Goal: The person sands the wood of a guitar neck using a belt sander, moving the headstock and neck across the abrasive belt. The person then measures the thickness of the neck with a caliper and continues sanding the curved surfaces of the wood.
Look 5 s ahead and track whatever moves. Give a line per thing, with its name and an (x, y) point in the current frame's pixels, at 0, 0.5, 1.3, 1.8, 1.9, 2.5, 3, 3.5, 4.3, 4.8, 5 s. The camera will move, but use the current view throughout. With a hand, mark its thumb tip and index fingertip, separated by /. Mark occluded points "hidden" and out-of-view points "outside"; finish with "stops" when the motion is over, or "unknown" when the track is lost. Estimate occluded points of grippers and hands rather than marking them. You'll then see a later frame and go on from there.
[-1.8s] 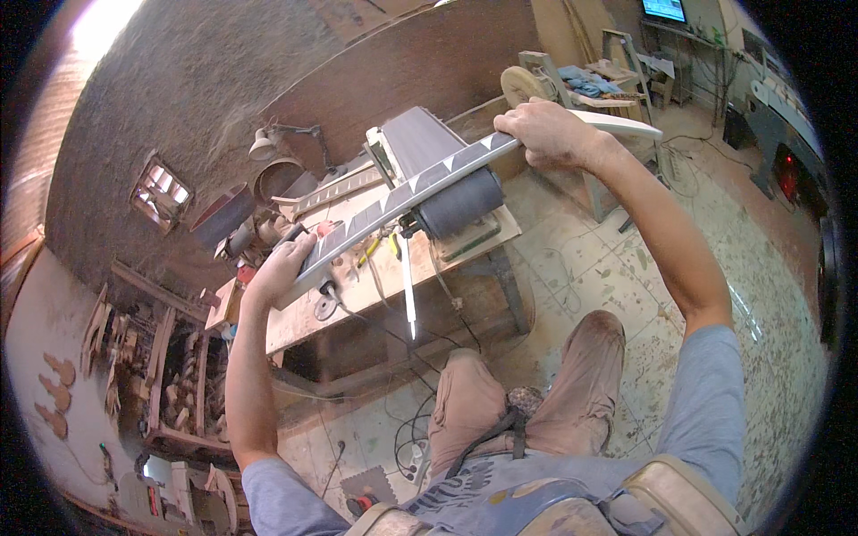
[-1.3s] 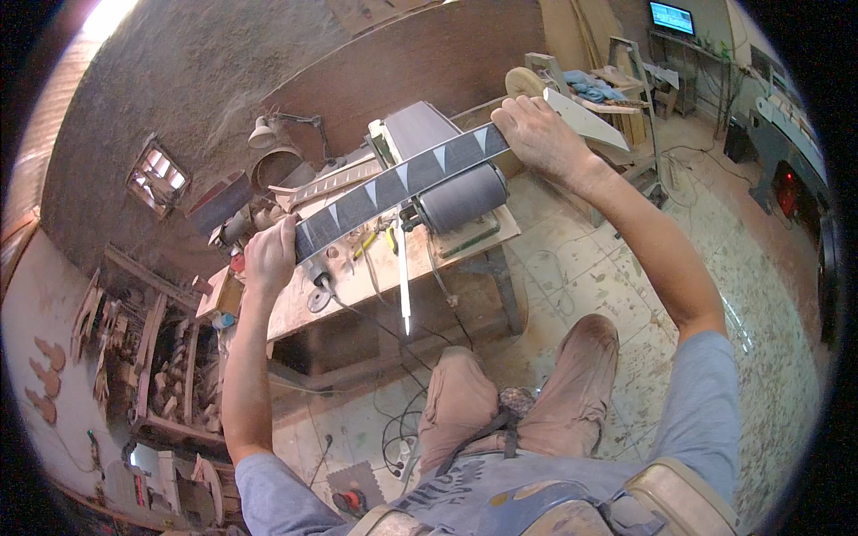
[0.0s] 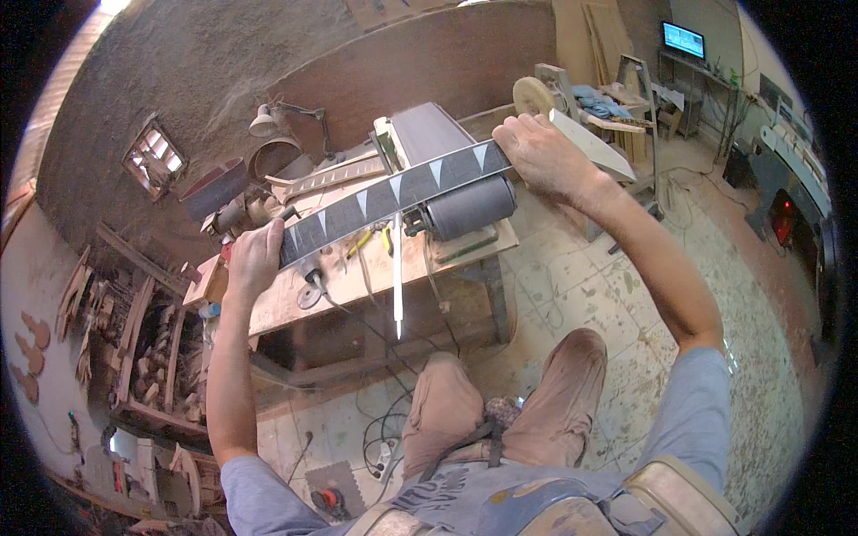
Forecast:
guitar neck with triangular inlays: (405, 189) (426, 186) (392, 199) (401, 201) (406, 199) (394, 192) (404, 195) (406, 188) (458, 162) (494, 165) (499, 150)
left hand: (282, 230)/(280, 232) (288, 235)/(285, 262) (260, 249)/(263, 268) (271, 246)/(272, 261) (276, 244)/(279, 272) (250, 232)/(247, 248) (273, 237)/(267, 267) (271, 228)/(265, 255) (314, 201)/(303, 217) (367, 203)/(363, 211) (369, 194)/(368, 177)
right hand: (516, 153)/(511, 142) (556, 156)/(537, 139) (520, 163)/(509, 146) (531, 169)/(518, 147) (534, 164)/(524, 150) (534, 163)/(512, 129) (535, 172)/(525, 143) (548, 160)/(532, 125) (593, 136)/(575, 106) (621, 134)/(608, 117) (624, 121)/(609, 105)

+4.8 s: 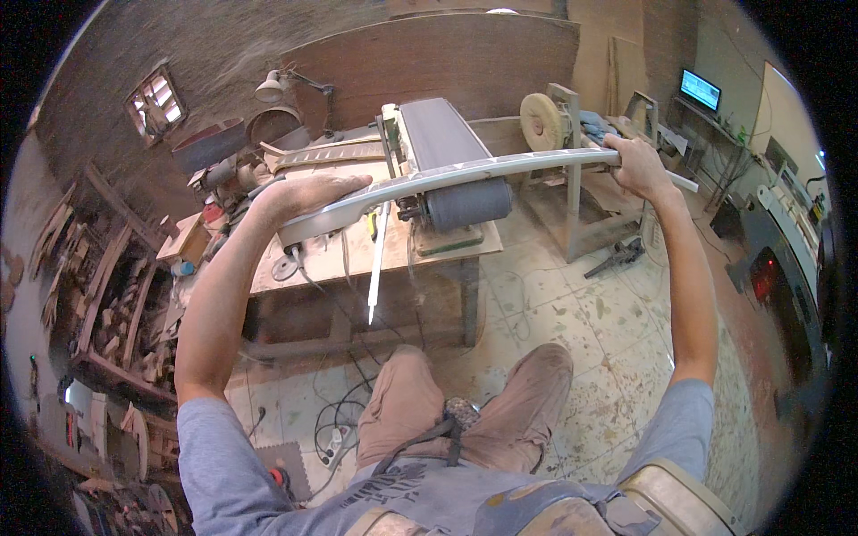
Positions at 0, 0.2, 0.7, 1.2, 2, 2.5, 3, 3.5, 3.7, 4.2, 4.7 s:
guitar neck with triangular inlays: (489, 167) (497, 155) (506, 164) (514, 164) (472, 167) (465, 157) (435, 175) (398, 174) (390, 187) (385, 178) (389, 177)
left hand: (357, 183)/(351, 191) (361, 175)/(362, 158) (396, 177)/(392, 182) (397, 173)/(396, 165) (338, 186)/(331, 208) (315, 168)/(302, 183) (285, 196)/(275, 233) (249, 206)/(240, 227) (244, 212)/(244, 250) (236, 208)/(230, 227) (240, 202)/(234, 218)
right hand: (617, 162)/(608, 144) (623, 150)/(612, 133) (637, 159)/(626, 146) (638, 159)/(627, 144) (593, 165)/(596, 149) (591, 154)/(583, 133) (568, 178)/(554, 166) (527, 170)/(513, 145) (529, 176)/(515, 165) (518, 174)/(508, 155) (523, 172)/(507, 146)

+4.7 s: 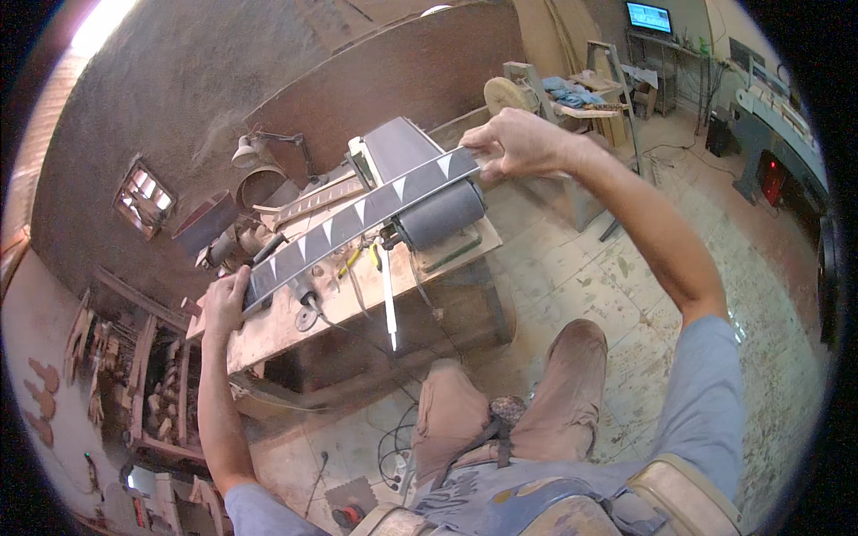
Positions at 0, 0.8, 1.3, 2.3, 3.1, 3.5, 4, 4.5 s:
guitar neck with triangular inlays: (367, 212) (374, 213) (362, 212) (462, 163) (486, 152) (479, 147) (477, 155) (483, 148)
left hand: (244, 272)/(244, 287) (256, 271)/(256, 304) (249, 265)/(240, 282) (360, 208)/(358, 236) (389, 202)/(379, 205) (370, 182)/(352, 217) (366, 209)/(367, 204) (378, 181)/(355, 205)
right hand: (489, 166)/(467, 146) (498, 172)/(472, 148) (498, 167)/(470, 138) (589, 111)/(568, 97) (598, 108)/(586, 95) (590, 97)/(579, 87) (592, 107)/(578, 98) (592, 94)/(581, 82)

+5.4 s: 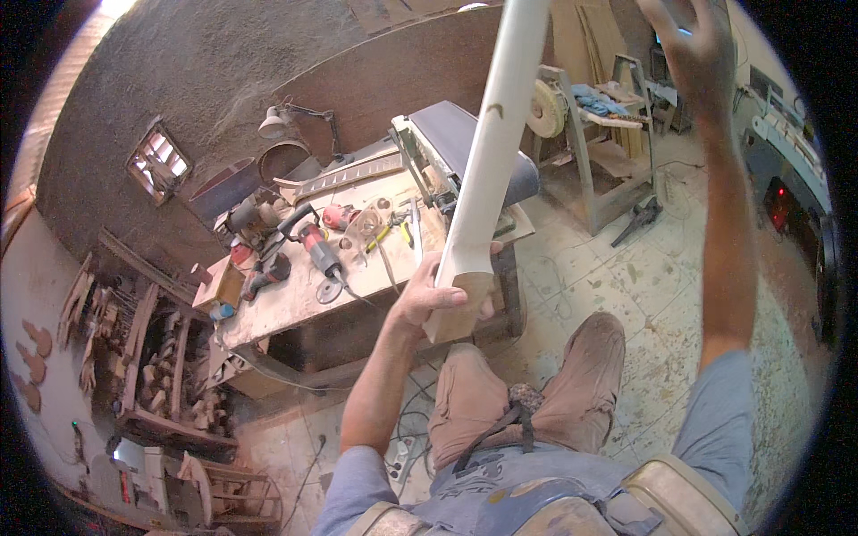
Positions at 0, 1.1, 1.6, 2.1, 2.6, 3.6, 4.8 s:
guitar neck with triangular inlays: (507, 100) (421, 171) (420, 173) (414, 176) (414, 183) (412, 191) (414, 181)
left hand: (468, 299)/(495, 246) (334, 135)/(345, 146) (358, 174)/(370, 170) (350, 186)/(359, 178) (352, 190)/(356, 192) (344, 206)/(352, 201) (321, 214)/(337, 201)

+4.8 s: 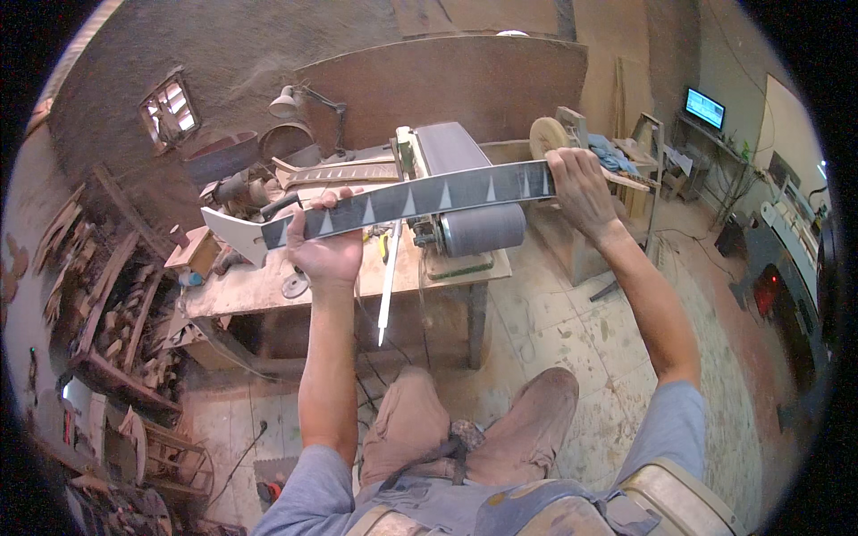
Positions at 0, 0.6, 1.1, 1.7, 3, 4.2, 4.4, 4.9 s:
guitar neck with triangular inlays: (395, 202) (431, 205) (468, 192) (444, 201) (518, 189) (520, 188) (520, 184) (533, 183)
left hand: (295, 214)/(314, 204) (349, 218)/(362, 211) (387, 211)/(398, 194) (307, 179)/(321, 203) (407, 211)/(416, 192) (412, 212)/(412, 192) (411, 206)/(415, 187) (430, 185)/(412, 192)
right hand: (557, 174)/(552, 157) (587, 194)/(575, 169) (608, 174)/(606, 154) (603, 198)/(590, 173) (647, 179)/(633, 161) (644, 174)/(635, 156) (645, 172)/(634, 154) (653, 169)/(649, 150)

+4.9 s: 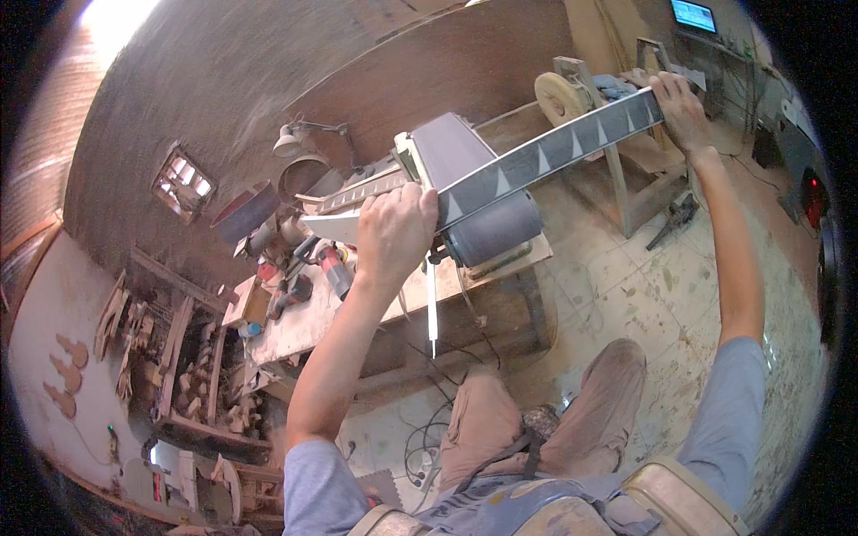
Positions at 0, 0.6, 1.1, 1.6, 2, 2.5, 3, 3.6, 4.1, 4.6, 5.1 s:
guitar neck with triangular inlays: (539, 157) (484, 196) (453, 279) (400, 325) (400, 329) (393, 335) (381, 325) (346, 285) (341, 282) (349, 280) (394, 227)
left hand: (430, 197)/(416, 207) (296, 203)/(326, 236) (313, 307)/(354, 287) (351, 308)/(390, 302) (343, 297)/(374, 285) (353, 294)/(372, 289) (344, 281)/(364, 263) (335, 237)/(351, 236) (334, 234)/(343, 236) (307, 235)/(337, 220) (294, 228)/(320, 220)
right hand: (663, 99)/(652, 79) (709, 228)/(702, 209) (615, 387)/(605, 371) (509, 463)/(508, 444) (507, 460)/(506, 438) (490, 460)/(497, 416) (446, 440)/(450, 387) (410, 429)/(406, 356) (403, 436)/(401, 349) (442, 383)/(421, 337) (616, 267)/(561, 217)

